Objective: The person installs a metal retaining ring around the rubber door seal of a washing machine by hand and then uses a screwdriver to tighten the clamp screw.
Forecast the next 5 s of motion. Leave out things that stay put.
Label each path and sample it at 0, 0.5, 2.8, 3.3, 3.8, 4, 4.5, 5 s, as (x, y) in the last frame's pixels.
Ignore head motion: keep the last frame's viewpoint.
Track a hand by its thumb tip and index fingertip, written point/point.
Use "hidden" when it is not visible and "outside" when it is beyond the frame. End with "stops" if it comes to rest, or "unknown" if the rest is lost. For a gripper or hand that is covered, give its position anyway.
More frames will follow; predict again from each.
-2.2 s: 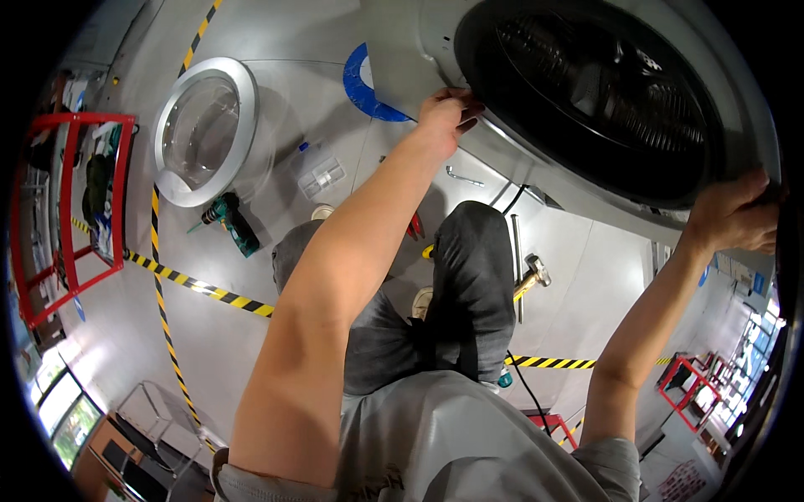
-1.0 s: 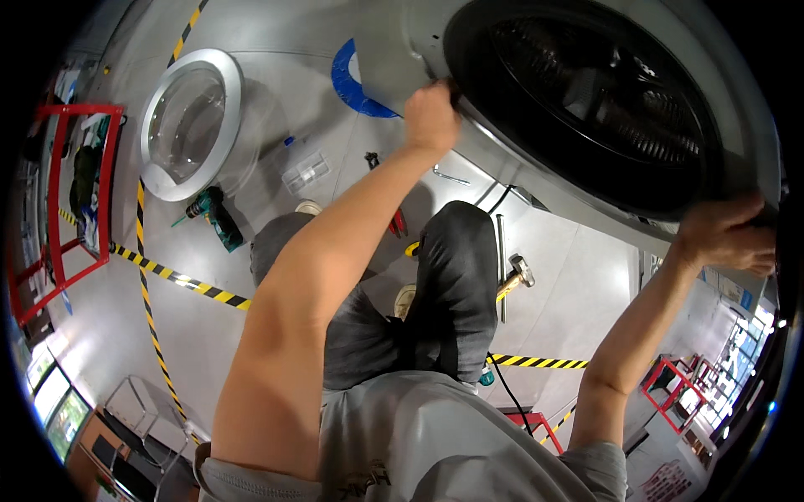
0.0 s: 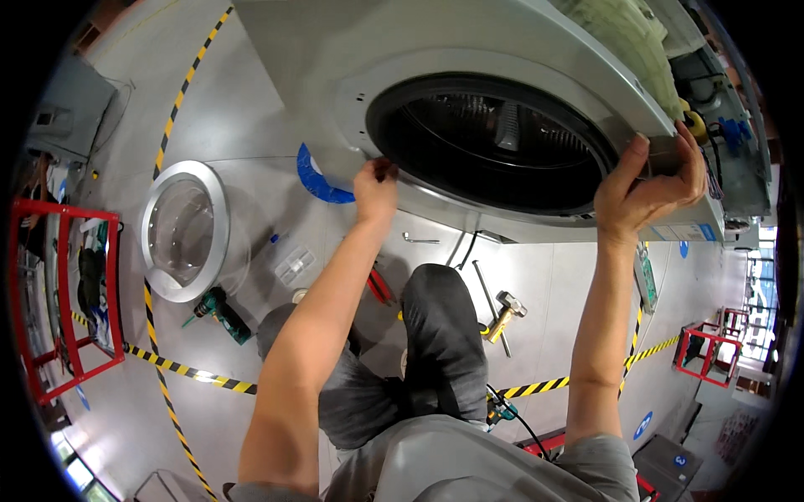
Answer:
thin metal wire retaining ring: hidden hidden (428, 186) (430, 183) (405, 171) stops

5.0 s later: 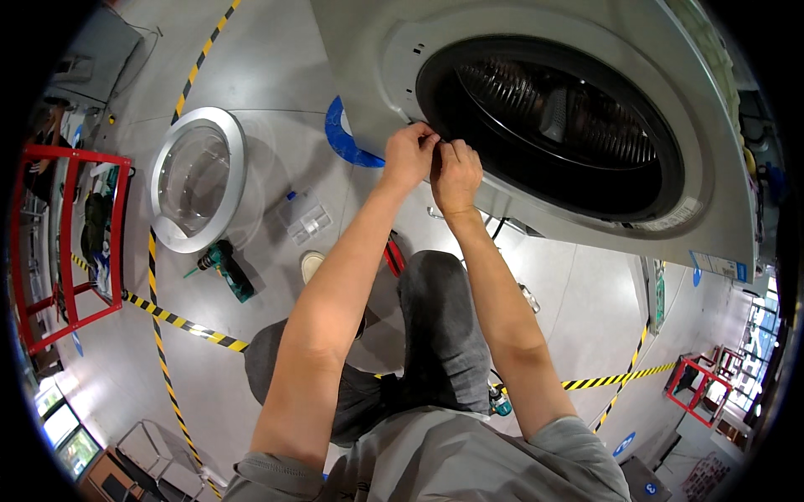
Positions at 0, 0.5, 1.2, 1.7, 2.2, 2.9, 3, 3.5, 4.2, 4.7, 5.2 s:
thin metal wire retaining ring: (440, 139) (448, 161) (438, 166) (454, 152) (470, 137) (491, 181) (503, 187) (580, 217) (542, 178) (526, 264) (515, 250)
left hand: (432, 135)/(431, 135) (417, 133)/(413, 131) (345, 126)/(339, 129) (297, 216)/(293, 214) (326, 186)/(319, 183) (374, 197)/(369, 191) (372, 205)/(367, 198) (391, 131)/(389, 132) (217, 67)/(254, 47) (246, 125)/(250, 97) (290, 157)/(290, 140)
right hand: (438, 152)/(440, 151) (447, 185)/(451, 184) (480, 228)/(479, 220) (466, 274)/(465, 273) (477, 277)/(474, 267) (442, 250)/(450, 233) (445, 258)/(455, 243) (461, 300)/(473, 295) (586, 326)/(609, 325) (496, 278)/(502, 280) (493, 282)/(502, 280)

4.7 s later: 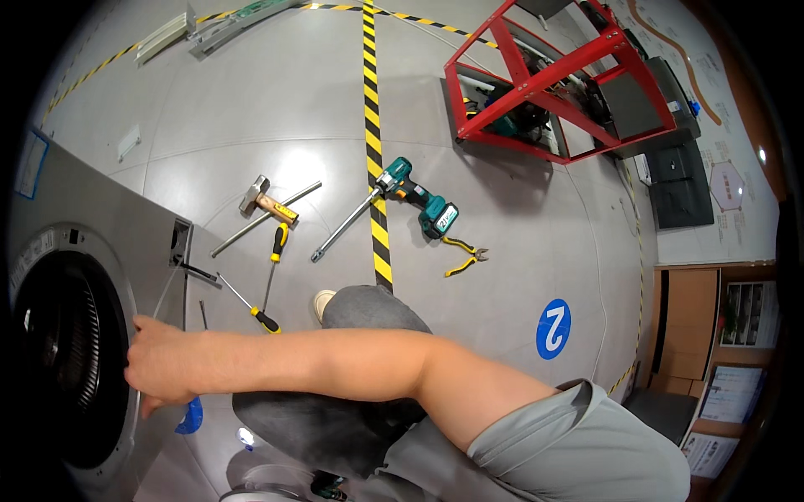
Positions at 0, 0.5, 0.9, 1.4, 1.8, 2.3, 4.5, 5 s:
thin metal wire retaining ring: (163, 295) (172, 286) (119, 391) (113, 432) hidden hidden (39, 266) (136, 337)
left hand: outside (208, 481)/(201, 481) (190, 475)/(193, 472) outside outside (132, 439)/(134, 435) (129, 425)/(131, 422) (129, 422)/(132, 423)
right hand: (147, 415)/(155, 381) (151, 415)/(149, 397) (113, 340)/(114, 324) (154, 266)/(160, 253) (136, 235)/(151, 238) (98, 180)/(103, 207) (130, 212)/(149, 224) (123, 249)/(139, 246)

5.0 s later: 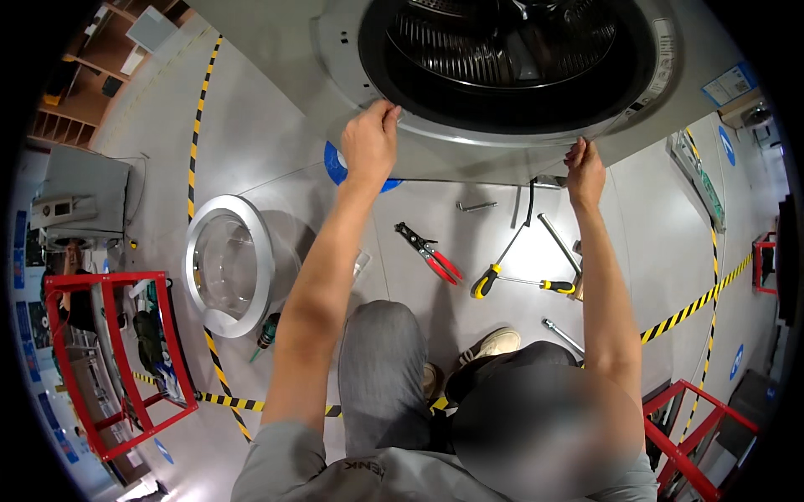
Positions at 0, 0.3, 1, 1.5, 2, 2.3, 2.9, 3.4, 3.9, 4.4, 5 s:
thin metal wire retaining ring: (502, 146) (495, 150) (451, 163) (450, 158) (437, 167) (420, 146) (406, 119) stops
right hand: (579, 138)/(575, 152) (559, 151)/(552, 161) (461, 166)/(452, 171) (464, 167)/(454, 172) (448, 171)/(440, 174) (429, 144)/(416, 151) (425, 118)/(408, 122) (425, 118)/(408, 122) (423, 117)/(408, 119) (413, 116)/(400, 121) (416, 115)/(401, 120)

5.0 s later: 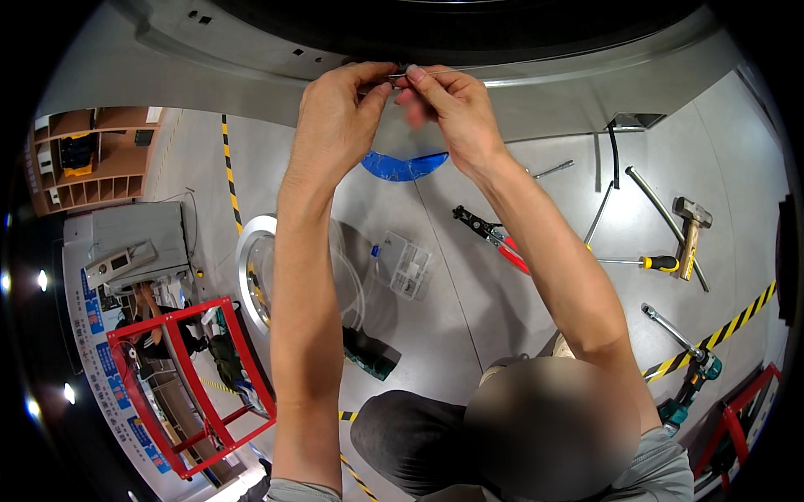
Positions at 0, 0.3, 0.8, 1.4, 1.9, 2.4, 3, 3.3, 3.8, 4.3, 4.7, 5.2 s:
thin metal wire retaining ring: (397, 77) (399, 75) (423, 72) (579, 58) (586, 51) (576, 52) (556, 60) (549, 60) (531, 60) (524, 62) (514, 64) (514, 64)
left hand: (388, 83)/(387, 67) (386, 76)/(386, 69) (389, 74)/(384, 71) (394, 72)/(385, 74) (394, 76)/(388, 81) (393, 79)/(390, 86) (395, 73)/(390, 78) (397, 73)/(389, 78) (402, 73)/(394, 73) stops
right hand: (412, 68)/(397, 81) (412, 67)/(398, 82) (467, 67)/(454, 76) unknown

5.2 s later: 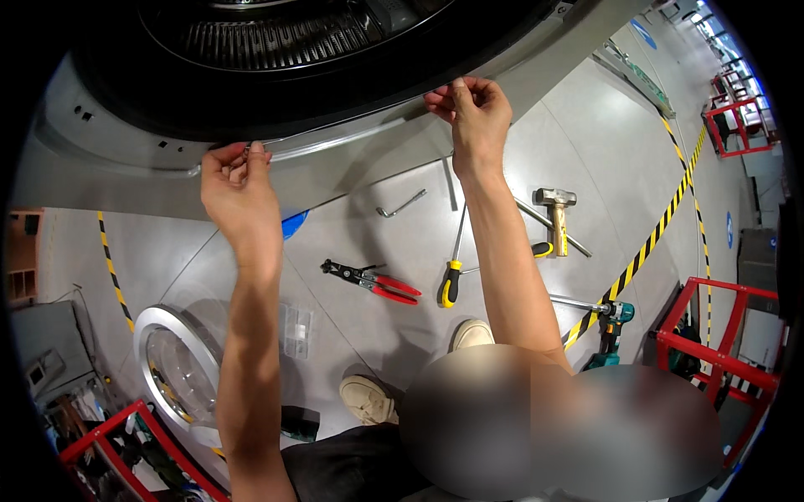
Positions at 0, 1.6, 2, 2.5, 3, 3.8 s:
thin metal wire retaining ring: (356, 119) (335, 123) (337, 123) (332, 124) (330, 124) (323, 128)
right hand: (459, 76)/(455, 81) (422, 94)/(441, 87) (426, 93)/(432, 91) (427, 97)/(429, 95) (409, 102)/(413, 101) (404, 105)/(405, 105)

